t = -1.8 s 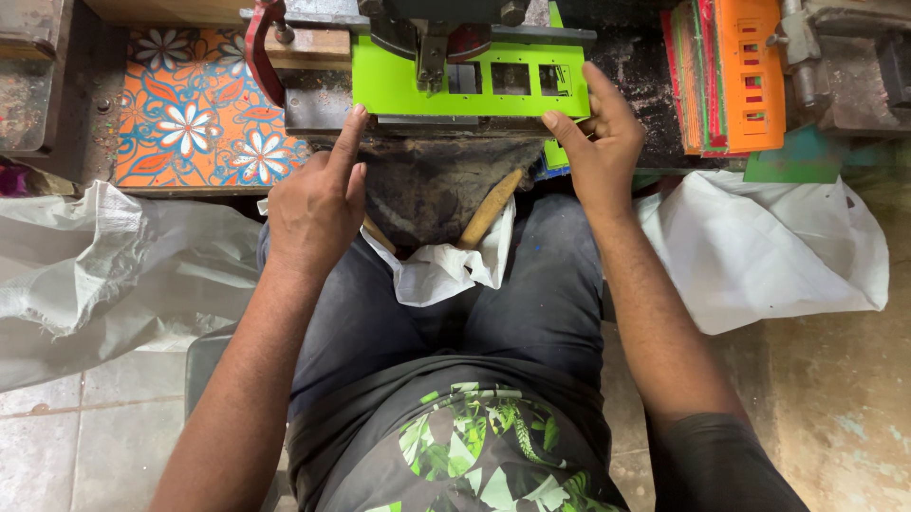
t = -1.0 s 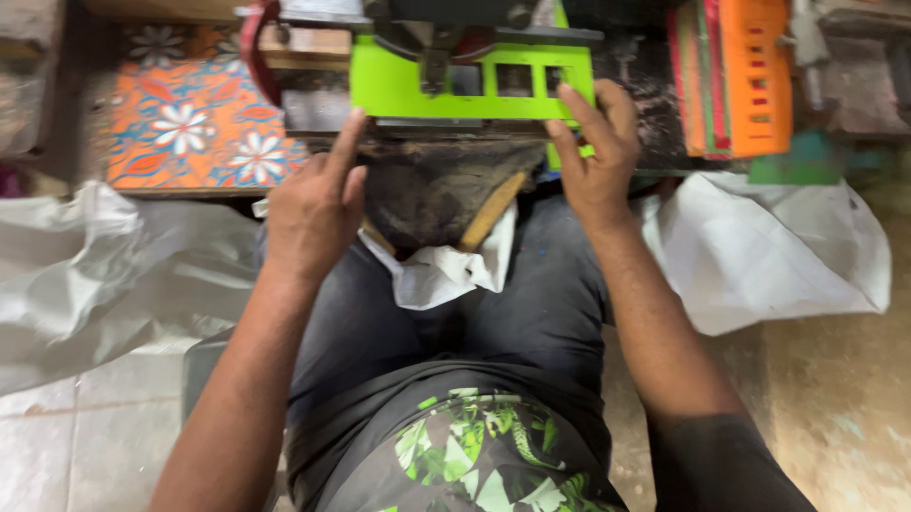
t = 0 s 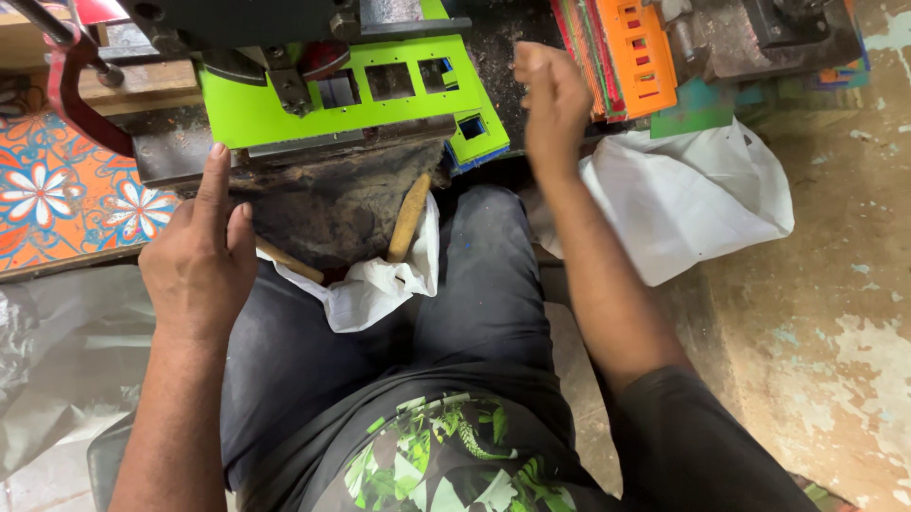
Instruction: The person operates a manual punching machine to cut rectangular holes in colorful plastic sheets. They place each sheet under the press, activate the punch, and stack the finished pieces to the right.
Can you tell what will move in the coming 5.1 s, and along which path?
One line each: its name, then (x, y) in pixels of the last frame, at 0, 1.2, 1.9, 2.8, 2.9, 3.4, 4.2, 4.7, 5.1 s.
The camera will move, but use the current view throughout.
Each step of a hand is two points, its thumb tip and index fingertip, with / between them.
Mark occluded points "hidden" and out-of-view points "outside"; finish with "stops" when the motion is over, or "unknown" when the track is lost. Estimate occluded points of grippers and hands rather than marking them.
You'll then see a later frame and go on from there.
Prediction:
lime green plastic sheet with cutouts: (339, 88) (241, 116) (393, 136) (536, 31) (531, 33) (512, 62) stops
lime green plastic sheet with cutouts: (468, 97) (468, 97) (468, 97) (468, 97) (468, 97) (451, 101) (553, 96) (428, 132) (423, 104)
left hand: (247, 208)/(217, 146) (243, 209)/(210, 145) (226, 205)/(184, 147) (204, 203)/(171, 156) (208, 204)/(175, 157) (211, 205)/(176, 154) (220, 203)/(189, 156) (233, 209)/(207, 162) (237, 210)/(212, 163)
right hand: (534, 61)/(524, 46) (441, 127)/(438, 89) (521, 168)/(520, 142) (536, 98)/(557, 91) (508, 102)/(527, 91) (459, 161)/(474, 136) (597, 197)/(595, 170) (548, 155)/(534, 121) (532, 119)/(535, 80)

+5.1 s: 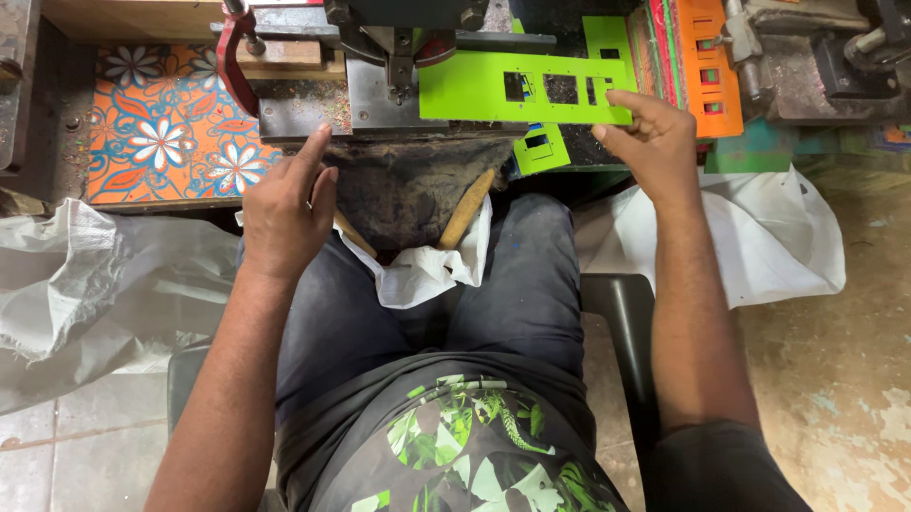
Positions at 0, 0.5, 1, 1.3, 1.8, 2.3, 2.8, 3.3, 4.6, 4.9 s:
lime green plastic sheet with cutouts: (524, 88) (517, 90) (515, 89) (502, 88) (490, 86) (414, 77) (427, 83) (454, 84) stops
left hand: (333, 170)/(324, 124) (362, 181)/(357, 128) (401, 187)/(403, 121) (405, 185)/(410, 115) (405, 176)/(412, 113) (342, 170)/(339, 109) stops
right hand: (601, 129)/(609, 94) (587, 123)/(617, 84) (589, 119)/(616, 84) (584, 119)/(610, 84) (577, 118)/(604, 83) (516, 112)/(547, 73) (515, 112)/(545, 73) (514, 116)/(542, 76) (589, 115)/(613, 111) (589, 128)/(608, 126)

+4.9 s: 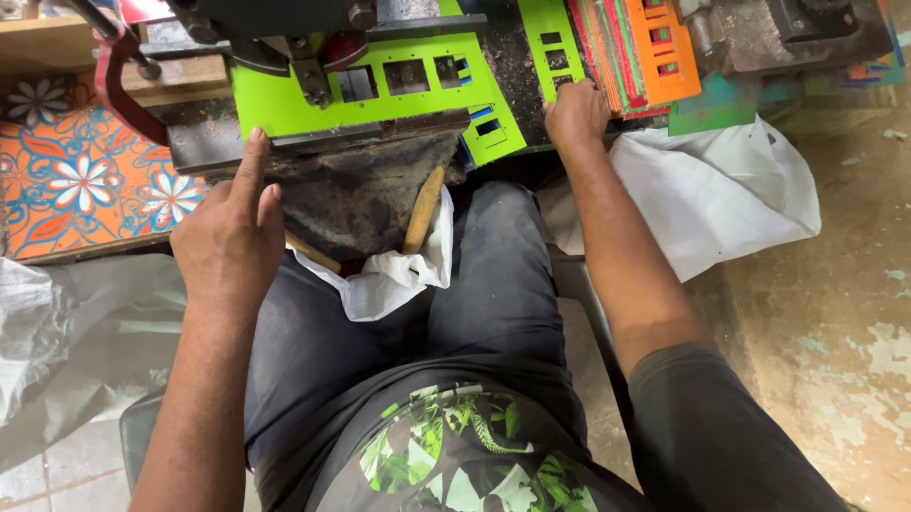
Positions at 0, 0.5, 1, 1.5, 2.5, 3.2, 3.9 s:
lime green plastic sheet with cutouts: (551, 37) (558, 30) (536, 57) (536, 57) (536, 57) (536, 57) hidden
lime green plastic sheet with cutouts: (359, 82) (363, 81) (315, 109) (310, 108) (304, 103) (468, 148) (533, 33)
left hand: (276, 194)/(256, 132) (279, 192)/(259, 130) (277, 191)/(257, 128) (273, 186)/(244, 126) (270, 184)/(230, 122) (207, 169)/(177, 129) (209, 175)/(186, 138)
right hand: (544, 104)/(565, 100) (550, 74)/(569, 62) (463, 115)/(471, 68) (457, 110)/(458, 71) (462, 110)/(455, 81) (609, 190)/(608, 167) (550, 104)/(568, 103)

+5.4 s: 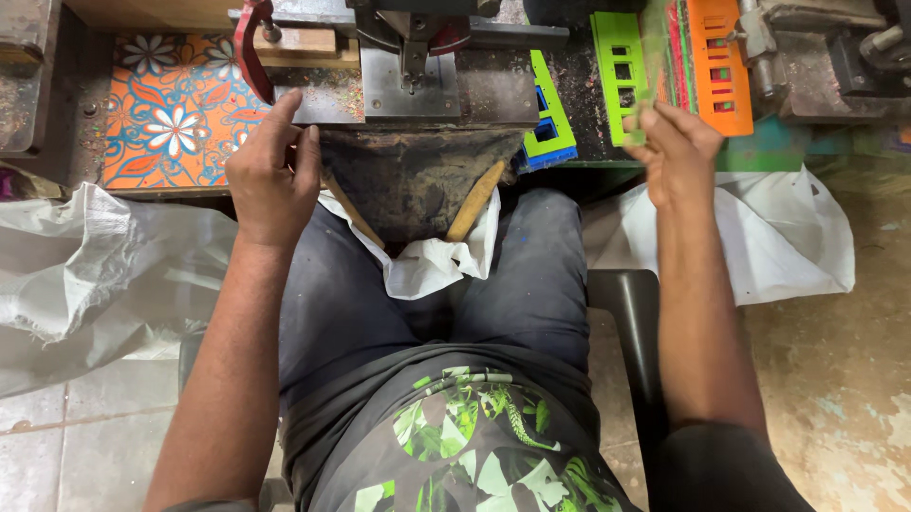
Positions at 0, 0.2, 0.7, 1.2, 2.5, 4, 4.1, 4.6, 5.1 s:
lime green plastic sheet with cutouts: (652, 64) (597, 76) (528, 112) (527, 77) (505, 67) (436, 67) stops
left hand: (311, 129)/(297, 96) (340, 136)/(333, 122) (412, 186)/(407, 126) (428, 188)/(430, 120) (422, 176)/(429, 105) (384, 158)/(383, 96) stops
right hand: (637, 118)/(639, 105) (623, 175)/(633, 146) (599, 159)/(599, 128) (594, 106)/(619, 65) (581, 105)/(610, 65) (527, 105)/(557, 63) stops

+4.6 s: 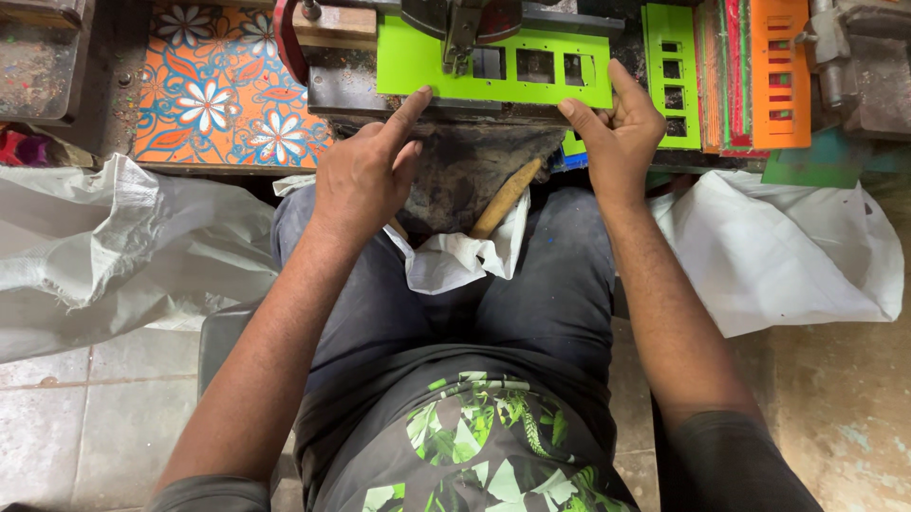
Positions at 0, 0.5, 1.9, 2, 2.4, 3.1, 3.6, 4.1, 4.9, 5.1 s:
lime green plastic sheet with cutouts: (494, 64) (496, 61) (501, 57) (497, 58) (460, 76) (431, 74) (431, 74) (461, 94) (706, 52) (695, 54)
left hand: (417, 150)/(424, 87) (417, 149)/(424, 88) (417, 149)/(426, 88) (417, 151)/(426, 90) (417, 147)/(425, 93) (390, 218)/(380, 213) (374, 211)/(366, 222) (345, 199)/(330, 208) (331, 194)/(320, 196) (330, 195)/(323, 195)
right hand: (570, 102)/(607, 61) (572, 103)/(609, 59) (566, 103)/(590, 66) (562, 107)/(572, 76) (565, 109)/(561, 80) (565, 105)/(557, 75) (564, 106)/(550, 76) (584, 130)/(567, 106) (669, 112)/(689, 121) (655, 111)/(672, 112)

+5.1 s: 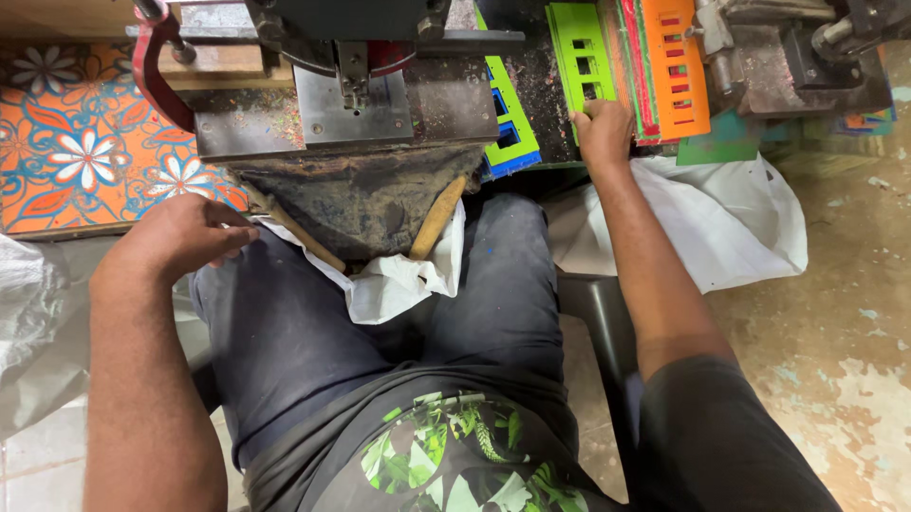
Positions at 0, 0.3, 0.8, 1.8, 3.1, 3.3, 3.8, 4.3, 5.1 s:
lime green plastic sheet with cutouts: (585, 67) (568, 76) stops
lime green plastic sheet with cutouts: (507, 107) (507, 107) (503, 89) (482, 119) (485, 86) (482, 85) (483, 85) (465, 84) (410, 85)
left hand: (248, 238)/(241, 238) (254, 237)/(251, 231) (247, 228)/(237, 232) (362, 264)/(347, 267) (380, 190)/(375, 123) (379, 187)/(372, 118) (378, 191)/(370, 118) (361, 185)/(354, 116) (304, 176)/(293, 120)
right hand: (568, 110)/(583, 110) (553, 104)/(573, 91) (490, 148)/(513, 129) (568, 197)/(562, 170) (569, 122)/(588, 86) (568, 122)/(587, 85) (565, 123)/(586, 85) (543, 120)/(563, 85) (501, 122)/(522, 86)

